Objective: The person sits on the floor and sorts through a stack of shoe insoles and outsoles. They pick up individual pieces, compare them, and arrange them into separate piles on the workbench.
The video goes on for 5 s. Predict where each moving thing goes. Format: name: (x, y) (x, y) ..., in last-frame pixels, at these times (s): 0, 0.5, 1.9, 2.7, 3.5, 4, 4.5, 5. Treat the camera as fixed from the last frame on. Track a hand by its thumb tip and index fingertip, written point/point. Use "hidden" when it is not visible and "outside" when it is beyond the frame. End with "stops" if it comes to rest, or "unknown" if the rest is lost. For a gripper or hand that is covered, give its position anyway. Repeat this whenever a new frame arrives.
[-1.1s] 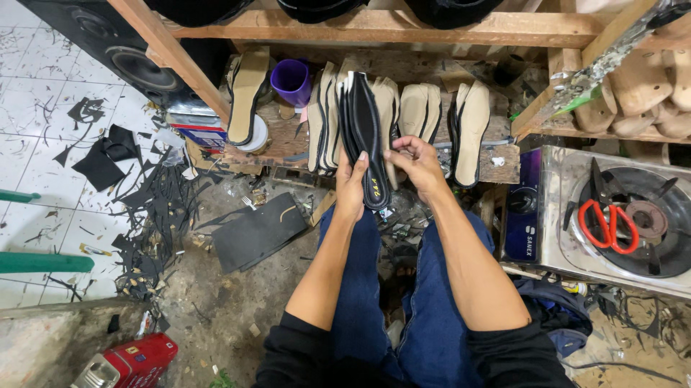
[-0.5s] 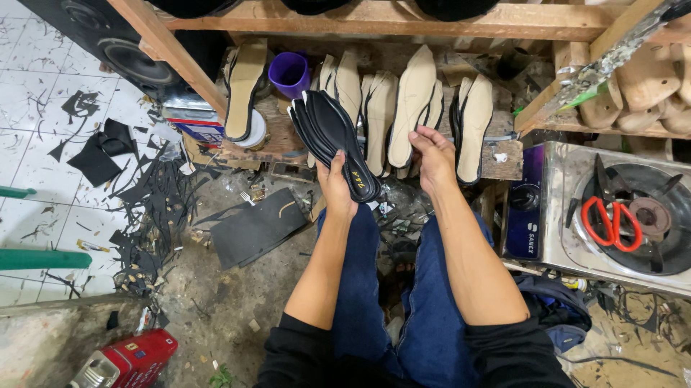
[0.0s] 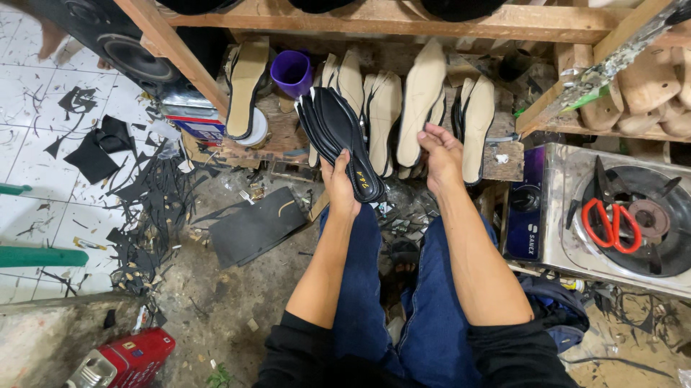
stack of black and tan insoles: (338, 140) (346, 140) (370, 122) (376, 127) (369, 123) (367, 127) (377, 126) (376, 131)
black insole with tan underside: (421, 100) (426, 114) (431, 99) (431, 99) (431, 99) hidden hidden hidden
black insole with tan underside: hidden hidden (403, 114) (399, 109) (402, 109) (432, 110) stops
left hand: (344, 153)/(335, 136) (350, 153)/(339, 136) (375, 137)/(377, 124) (383, 137)/(383, 125) (382, 139)/(377, 124) (367, 137)/(374, 126) (379, 140)/(379, 128) (384, 139)/(385, 124)
right hand: (421, 131)/(425, 121) (425, 135)/(434, 124) (416, 146)/(417, 136) (408, 150)/(412, 135) (413, 151)/(413, 145) (427, 145)/(434, 136) (424, 135)/(428, 130) (403, 153)/(407, 133)

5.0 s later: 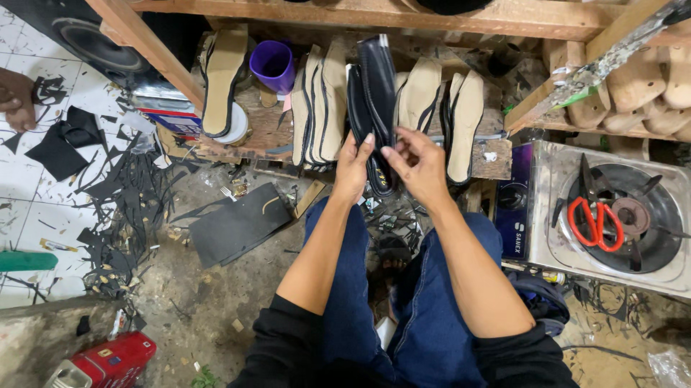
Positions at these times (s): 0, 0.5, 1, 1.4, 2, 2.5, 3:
stack of black and tan insoles: (362, 127) (359, 129) (363, 132) (370, 124) (431, 99) (467, 122) (459, 110)
black insole with tan underside: (379, 106) (375, 117) (412, 111) (420, 107) stops
left hand: (371, 135)/(372, 119) (366, 138)/(370, 119) (341, 130)/(369, 125) (369, 140)/(365, 120) (374, 142)/(373, 122) (411, 172)/(406, 134) (408, 172)/(408, 133)
right hand: (390, 150)/(394, 130) (378, 159)/(383, 144) (411, 136)/(425, 123) (399, 145)/(399, 140) (426, 129)/(426, 125) (463, 146)/(484, 128) (443, 159)/(467, 121)

